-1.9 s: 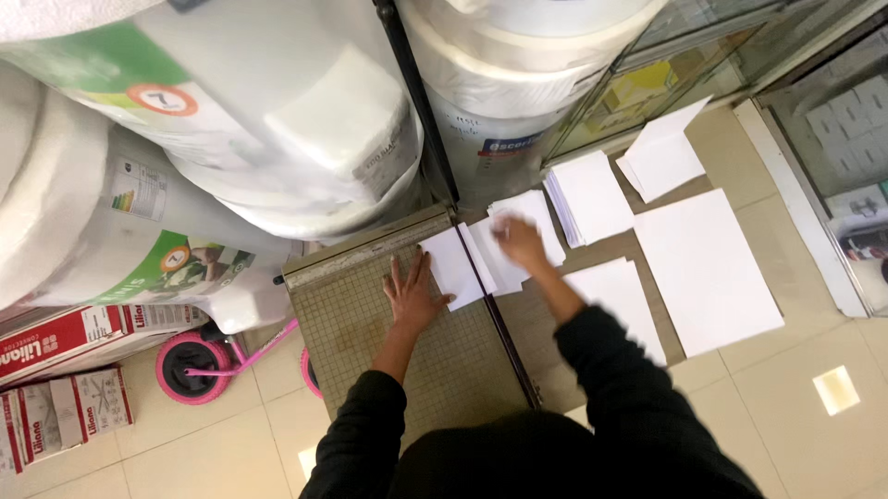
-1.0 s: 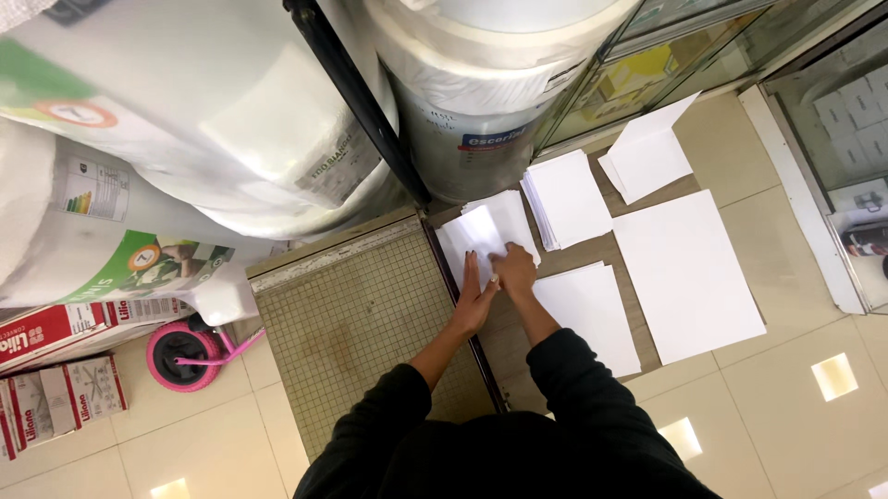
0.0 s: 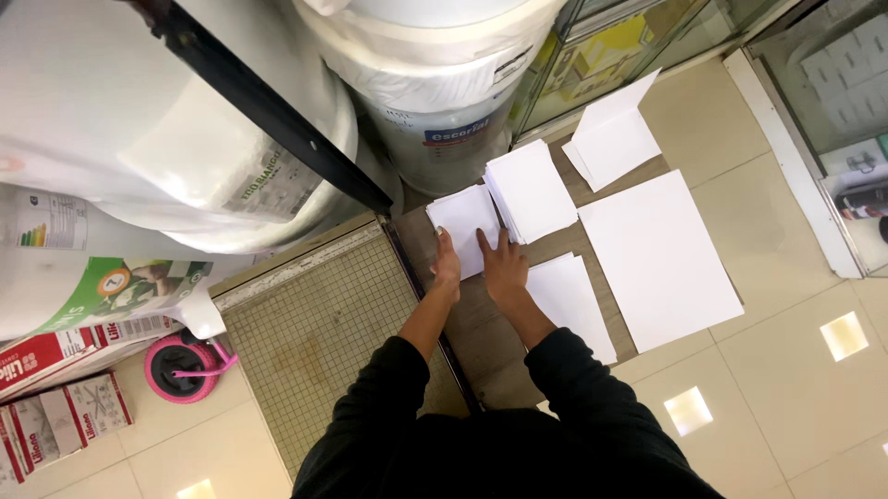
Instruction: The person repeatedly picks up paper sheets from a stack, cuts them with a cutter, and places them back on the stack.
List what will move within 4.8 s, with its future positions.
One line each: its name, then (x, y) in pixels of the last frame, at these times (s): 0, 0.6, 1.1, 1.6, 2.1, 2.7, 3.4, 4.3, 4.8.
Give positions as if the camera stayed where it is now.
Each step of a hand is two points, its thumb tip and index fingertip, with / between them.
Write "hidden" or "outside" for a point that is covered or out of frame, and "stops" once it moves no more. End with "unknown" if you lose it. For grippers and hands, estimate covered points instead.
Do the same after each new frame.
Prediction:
bunch of white paper sheets: (566, 308) (570, 320) (581, 319) (580, 319) (584, 325) (588, 331) (576, 334) (385, 390) (358, 421)
left hand: (438, 225)/(436, 234) (552, 336)/(553, 323) (584, 343)/(570, 342) (588, 337)/(570, 342) (587, 336)/(567, 338) (589, 341)/(568, 337) (587, 343)/(567, 318) (359, 404)/(359, 387) (342, 413)/(338, 403)
right hand: (490, 272)/(481, 230) (585, 334)/(610, 315) (579, 359)/(579, 356) (598, 348)/(612, 332) (594, 348)/(595, 350) (602, 355)/(603, 337) (594, 365)/(599, 338) (432, 343)/(425, 329) (410, 374)/(403, 355)

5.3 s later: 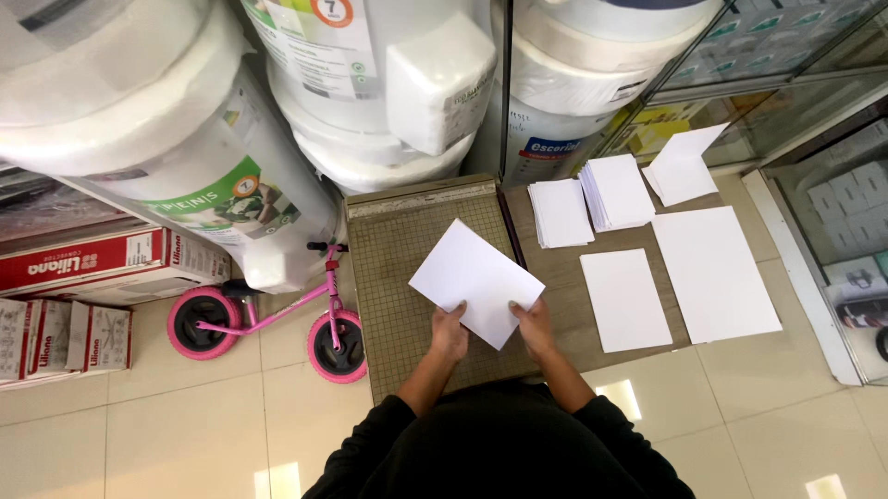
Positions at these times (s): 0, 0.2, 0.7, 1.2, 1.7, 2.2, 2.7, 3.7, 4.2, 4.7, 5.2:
black paper cutter blade arm: (506, 72) (506, 72) (506, 72) (506, 72) (506, 72) (506, 72) outside (546, 302) (548, 313) (564, 118) (506, 53)
bunch of white paper sheets: (476, 283) (486, 301) (457, 264) (503, 221) (505, 218) (506, 212) (508, 215) (484, 237) (488, 240) (485, 236) (483, 233)
left hand: (469, 298)/(454, 289) (434, 288)/(416, 278) (412, 274)/(407, 266) (455, 231)/(451, 219) (469, 240)/(461, 212) (470, 243)/(462, 209) (472, 240)/(461, 208) (474, 260)/(463, 228) (477, 263)/(467, 229) (475, 259)/(467, 226) (477, 254)/(465, 223)
right hand: (508, 303)/(517, 288) (518, 308)/(527, 292) (530, 263)/(534, 257) (542, 223)/(545, 208) (544, 217)/(545, 203) (544, 187)/(551, 175) outside (589, 422)/(600, 406) (588, 434)/(599, 423) (559, 104)/(570, 65) (517, 203)/(524, 202)

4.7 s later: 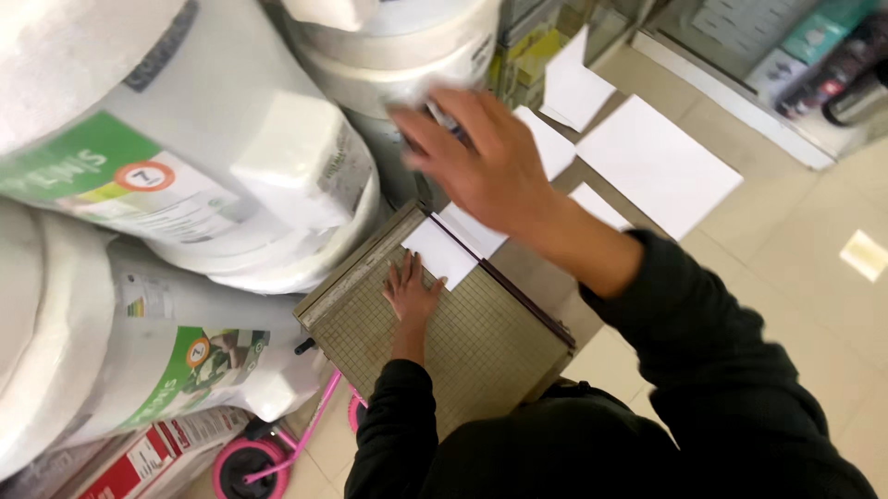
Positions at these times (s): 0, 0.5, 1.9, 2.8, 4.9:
black paper cutter blade arm: (423, 155) (344, 123) stops
bunch of white paper sheets: (440, 252) (436, 252) (471, 215) (485, 195) (487, 201)
small cut white paper sheets: (475, 230) (469, 221) (496, 191) hidden hidden
left hand: (444, 279)/(418, 253) (442, 274)/(415, 252) (503, 203)/(460, 221) (481, 192)/(460, 208) unknown
right hand: (407, 150)/(390, 109) (449, 207)/(455, 200) (501, 220)/(504, 219) (518, 221)/(514, 189) outside/(887, 495)

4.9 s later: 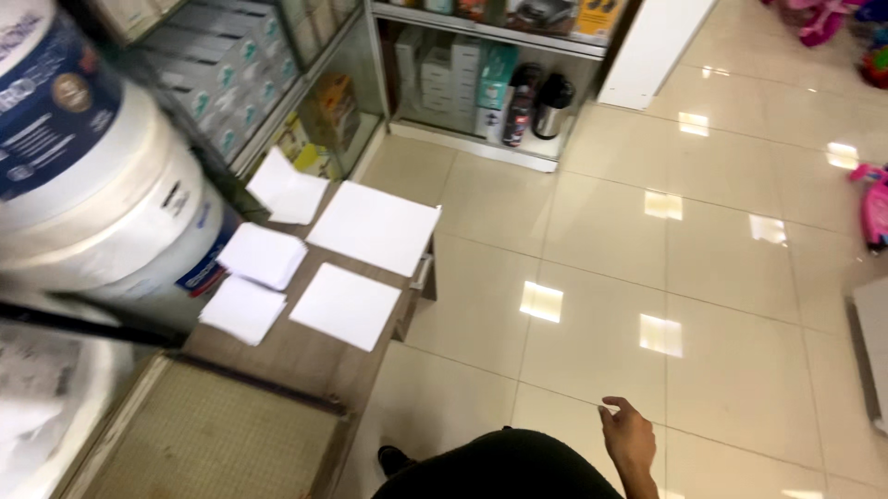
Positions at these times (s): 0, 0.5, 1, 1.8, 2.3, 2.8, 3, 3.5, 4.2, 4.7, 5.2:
right hand: (601, 407)/(604, 403) (742, 498)/(739, 495) (657, 492)/(654, 485) outside unknown

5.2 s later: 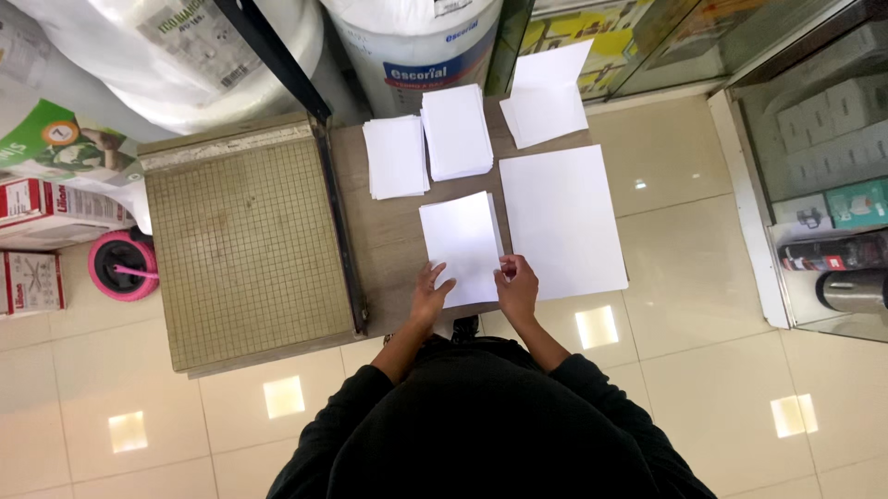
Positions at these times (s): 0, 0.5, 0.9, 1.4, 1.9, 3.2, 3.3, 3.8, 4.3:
right hand: (496, 272)/(501, 260) (459, 287)/(467, 273) (457, 280)/(467, 263) (454, 282)/(468, 256) (451, 279)/(468, 256) (463, 281)/(461, 260) (462, 283)/(461, 260) (468, 280)/(476, 249) (461, 289)/(474, 268)

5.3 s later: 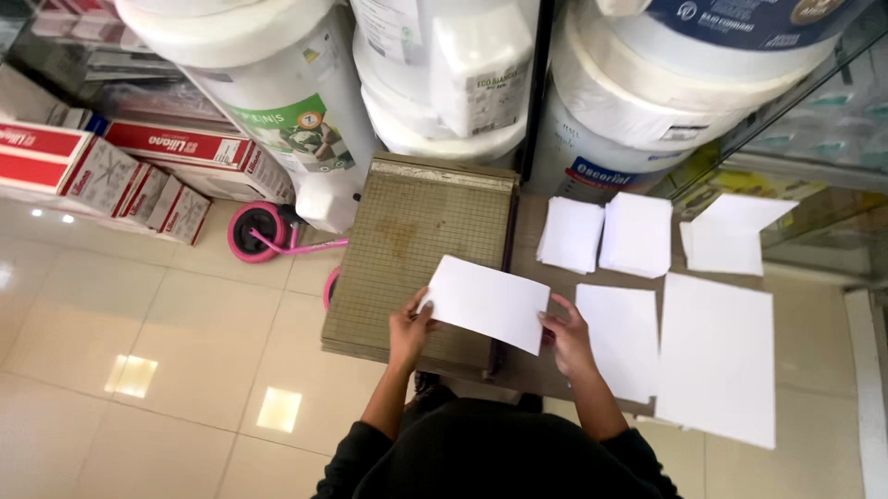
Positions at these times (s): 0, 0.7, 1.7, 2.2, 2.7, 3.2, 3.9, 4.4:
black paper cutter blade arm: (537, 80) (537, 80) (537, 80) (537, 80) (537, 80) (537, 80) (527, 145) (501, 300)
bunch of white paper sheets: (486, 304) (453, 260) (518, 221) (518, 223) (517, 226) (518, 213) (512, 222) (491, 232)
left hand: (429, 303)/(425, 288) (405, 271)/(404, 260) (472, 233)/(475, 203) (471, 234)/(475, 203) (469, 236)/(473, 205) (469, 228)/(473, 195) (470, 236)/(475, 206) (466, 248)/(471, 219)
right hand: (541, 313)/(554, 295) (517, 287)/(529, 279) (562, 238)/(572, 219) (561, 240)/(572, 221) (559, 240)/(571, 224) (571, 35)/(585, 19) (501, 92)/(515, 84) (481, 407)/(500, 397)

